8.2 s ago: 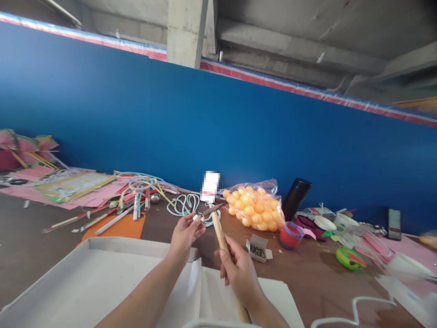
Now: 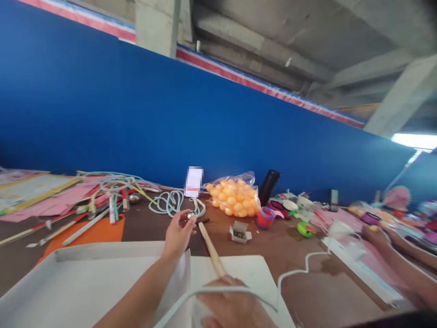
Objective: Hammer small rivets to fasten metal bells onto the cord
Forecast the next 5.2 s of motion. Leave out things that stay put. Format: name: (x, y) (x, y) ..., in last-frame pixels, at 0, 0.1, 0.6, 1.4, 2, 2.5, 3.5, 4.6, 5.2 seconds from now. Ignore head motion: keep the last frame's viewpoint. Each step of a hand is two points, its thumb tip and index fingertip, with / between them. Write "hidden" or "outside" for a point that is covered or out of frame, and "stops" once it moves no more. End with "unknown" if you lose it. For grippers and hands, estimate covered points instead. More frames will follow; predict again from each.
small silver metal bell: (191, 216) (190, 215) (194, 215) (199, 217) (199, 217) (202, 220) (203, 220) (204, 220) (206, 223)
tiny metal rivet: hidden hidden hidden hidden (220, 221) (217, 222) (213, 223) (215, 223) (210, 223)
left hand: (195, 215)/(190, 210) (194, 216)/(189, 211) (196, 214)/(192, 210) (196, 215)/(196, 214) (197, 215)/(197, 215) (200, 217)/(200, 217) (200, 218)/(200, 218) (199, 218)/(203, 219) (203, 218)/(206, 218)
right hand: (210, 299)/(204, 293) (226, 262)/(219, 260) (236, 230)/(237, 232) (237, 230)/(235, 234) (223, 218)/(224, 222) (219, 221)/(218, 219) (216, 221)/(216, 224) (219, 220)/(219, 224) (213, 223)/(213, 225)

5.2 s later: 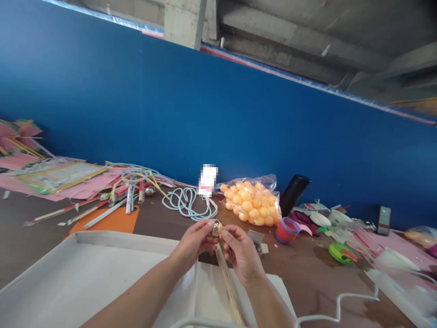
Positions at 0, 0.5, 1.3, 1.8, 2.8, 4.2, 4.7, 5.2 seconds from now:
small silver metal bell: (216, 229) (218, 230) (219, 232) (219, 232) (217, 233) (217, 232) (216, 228) (210, 222)
left hand: (213, 223)/(217, 223) (216, 226)/(220, 223) (217, 228)/(221, 223) (217, 228)/(221, 223) (216, 228)/(220, 224) (217, 230)/(220, 224) (212, 226)/(219, 217) (208, 220)/(211, 214)
right hand: (224, 230)/(224, 232) (226, 229)/(225, 233) (228, 231)/(229, 238) (228, 231)/(229, 238) (224, 232)/(225, 236) (224, 232)/(226, 237) (227, 238)/(228, 239) (223, 262)/(221, 257)

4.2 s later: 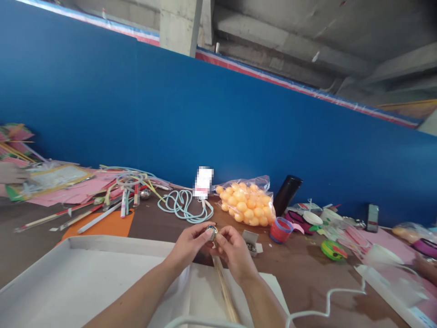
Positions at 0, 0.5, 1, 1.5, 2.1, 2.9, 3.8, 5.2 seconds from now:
small silver metal bell: (212, 233) (211, 229) (205, 224) (193, 216) (193, 218) (193, 217) (194, 220) (191, 219)
wooden-handled hammer: (222, 279) (222, 279) (221, 268) (227, 250) (216, 253) stops
left hand: (212, 230)/(216, 225) (207, 227)/(214, 218) (203, 222)/(206, 215) (190, 213)/(192, 210) (193, 211)/(193, 216) (192, 216)/(190, 209) (193, 216)/(194, 216) (193, 216)/(193, 217)
right hand: (218, 233)/(221, 237) (222, 239)/(223, 240) (218, 262)/(217, 257) (222, 241)/(222, 231) (215, 254)/(215, 234) (216, 249)/(218, 233) (214, 250)/(213, 234) (214, 249)/(214, 234)

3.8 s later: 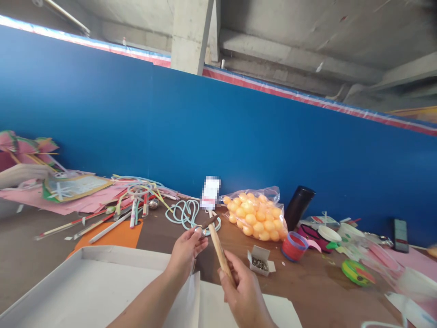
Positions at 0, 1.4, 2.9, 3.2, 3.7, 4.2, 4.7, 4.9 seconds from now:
wooden-handled hammer: (227, 273) (229, 270) (229, 271) (229, 272) (227, 275) (237, 290) (230, 293) (230, 293)
right hand: (223, 268)/(222, 249) (224, 266)/(223, 250) (223, 267)/(223, 251) (223, 268)/(222, 250) (223, 269)/(221, 253) (230, 264)/(231, 252) (264, 251)/(261, 252) (267, 256)/(263, 259)

